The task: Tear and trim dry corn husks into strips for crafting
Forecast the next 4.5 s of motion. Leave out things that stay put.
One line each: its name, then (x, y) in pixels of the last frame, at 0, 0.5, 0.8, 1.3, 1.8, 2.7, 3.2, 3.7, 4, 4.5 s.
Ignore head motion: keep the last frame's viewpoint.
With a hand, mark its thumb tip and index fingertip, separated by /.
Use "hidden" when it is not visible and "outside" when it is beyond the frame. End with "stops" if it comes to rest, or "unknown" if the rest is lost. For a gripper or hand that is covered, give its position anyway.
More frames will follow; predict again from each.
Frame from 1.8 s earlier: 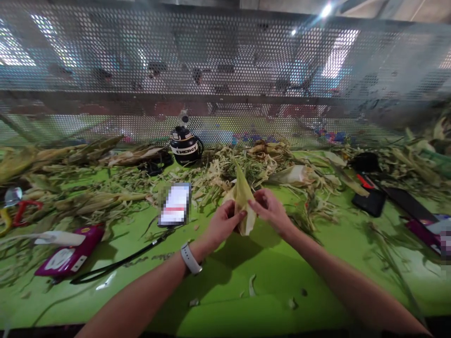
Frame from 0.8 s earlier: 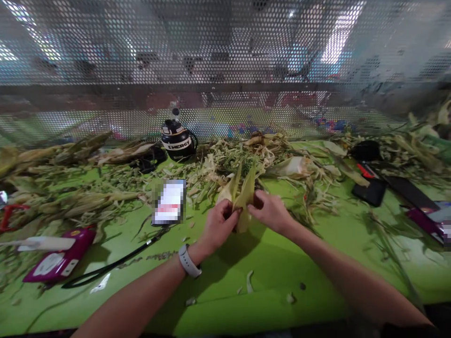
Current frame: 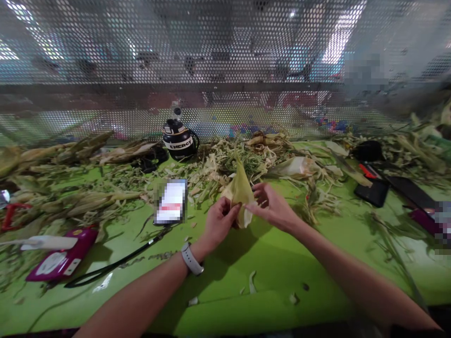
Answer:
pale green corn husk: (242, 195) (241, 201) (242, 201) (243, 207) (244, 210) (244, 218) (239, 221) (314, 171) (279, 174) (242, 197)
left hand: (241, 205)/(233, 212) (244, 208)/(241, 206) (243, 208)/(241, 209) (245, 214)/(243, 212) unknown
right hand: (252, 204)/(252, 193) (247, 206)/(251, 210) (246, 204)/(251, 208) (246, 213)/(252, 216) (246, 216)/(253, 219) (250, 219)/(249, 224) (252, 216)/(246, 215) (312, 170)/(316, 170) (275, 183)/(278, 183) (244, 204)/(249, 207)

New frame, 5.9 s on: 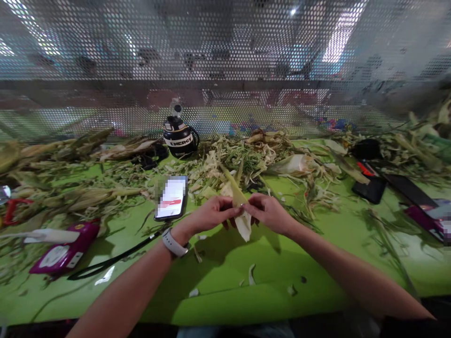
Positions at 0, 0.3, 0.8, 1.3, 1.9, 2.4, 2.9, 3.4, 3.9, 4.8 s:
pale green corn husk: (240, 205) (241, 211) (238, 219) (239, 221) (241, 220) (194, 174) (221, 216) (224, 194) (243, 199) (245, 197)
right hand: (241, 209)/(245, 214) (244, 217)/(246, 224) (245, 217)/(247, 225) (248, 215)/(243, 217) (248, 214)/(246, 216) (317, 155)/(317, 167) (266, 208)/(266, 207) (254, 199)/(256, 204) (247, 204)/(253, 201) (243, 207)/(249, 208)

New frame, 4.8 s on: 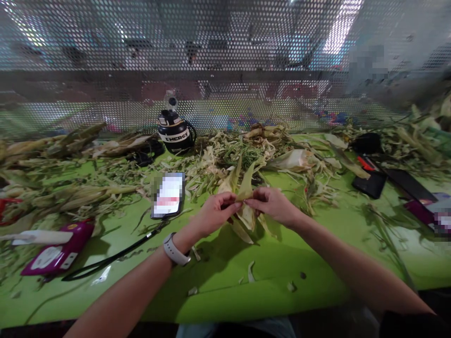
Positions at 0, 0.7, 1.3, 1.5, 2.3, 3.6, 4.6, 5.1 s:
pale green corn husk: (245, 194) (241, 197) (241, 198) (242, 200) (190, 172) (255, 204) (248, 203) (249, 203)
left hand: (244, 205)/(245, 203) (242, 210)/(241, 215) (237, 208)/(234, 217) (235, 209)/(234, 217) (194, 173)/(194, 182) (255, 219)/(256, 212) (250, 210)/(251, 208) (254, 213)/(251, 215)
right hand: (243, 205)/(248, 205) (242, 211)/(246, 211) (246, 207)/(251, 214) (247, 207)/(249, 213) (306, 162)/(307, 167) (252, 193)/(256, 194) (249, 195)/(249, 195) (247, 196)/(249, 199)

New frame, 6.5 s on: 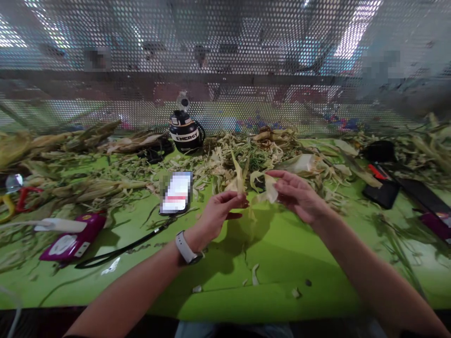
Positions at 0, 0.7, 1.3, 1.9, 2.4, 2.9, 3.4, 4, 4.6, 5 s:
pale green corn husk: (239, 182) (249, 196) (251, 189) (233, 181) (244, 189) (249, 195) (251, 195) (264, 197) (261, 206) (245, 196)
left hand: (246, 196)/(245, 198) (252, 208)/(252, 209) (250, 205)/(248, 204) (233, 191)/(233, 190) (247, 200)/(246, 200) (251, 207)/(253, 205) (249, 205)/(250, 206) (248, 211)/(253, 210) (241, 215)/(247, 213) (237, 192)/(238, 187)
right hand: (275, 185)/(269, 175) (257, 202)/(253, 187) (270, 186)/(268, 175) (261, 206)/(260, 209) (255, 199)/(255, 201) (252, 202)/(252, 201) (253, 201)/(252, 202) (261, 194)/(262, 197) (277, 183)/(270, 171) (257, 202)/(255, 215)

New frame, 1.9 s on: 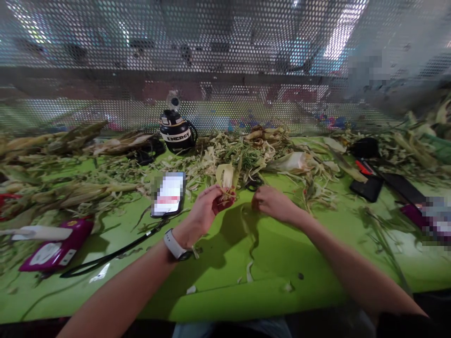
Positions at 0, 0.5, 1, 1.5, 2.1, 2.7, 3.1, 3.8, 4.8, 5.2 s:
pale green corn husk: (226, 180) (237, 188) (242, 193) (244, 194) (257, 194) (254, 204) (238, 195) (226, 184) (233, 177) (225, 183)
left hand: (226, 190)/(226, 189) (241, 199)/(239, 199) (245, 205)/(247, 203) (243, 203)/(244, 204) (241, 210)/(246, 208) (235, 214)/(241, 211) (229, 191)/(231, 185) (205, 169)/(205, 160) (245, 204)/(250, 200) (241, 199)/(243, 196)
right hand: (255, 204)/(254, 207) (248, 197)/(248, 199) (245, 200)/(245, 200) (246, 200)/(245, 200) (254, 192)/(255, 195) (269, 181)/(262, 169) (249, 200)/(248, 213) (249, 202)/(249, 210) (244, 197)/(249, 208) (239, 204)/(244, 213)

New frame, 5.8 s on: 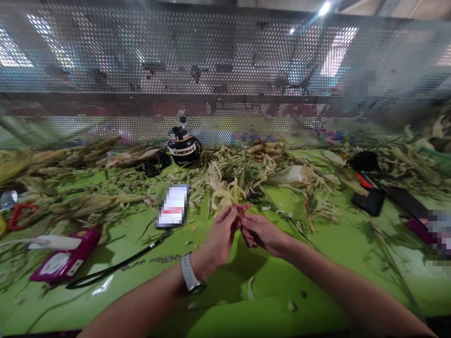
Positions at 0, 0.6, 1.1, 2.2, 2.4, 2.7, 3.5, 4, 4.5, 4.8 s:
pale green corn husk: (230, 195) (206, 166) (197, 164) (204, 168) (207, 167) (205, 166) (203, 168) (207, 169) (218, 184) (221, 182)
thin husk tying strand: hidden hidden hidden hidden hidden (246, 149) (266, 114) (279, 118) (235, 199) (236, 206)
left hand: (240, 210)/(241, 209) (209, 172)/(208, 169) (201, 172)/(201, 165) (208, 176)/(212, 170) (210, 177)/(213, 171) (209, 176)/(213, 170) (211, 174)/(213, 171) (213, 177)/(215, 173) (234, 191)/(235, 189) (234, 192)/(237, 190)
right hand: (239, 218)/(244, 229) (257, 173)/(256, 175) (268, 151)/(266, 153) (282, 143)/(278, 142) (257, 152)/(258, 149) (247, 152)/(248, 149) (268, 115)/(268, 118) (279, 115)/(278, 114) (241, 198)/(238, 189) (244, 190)/(239, 185)

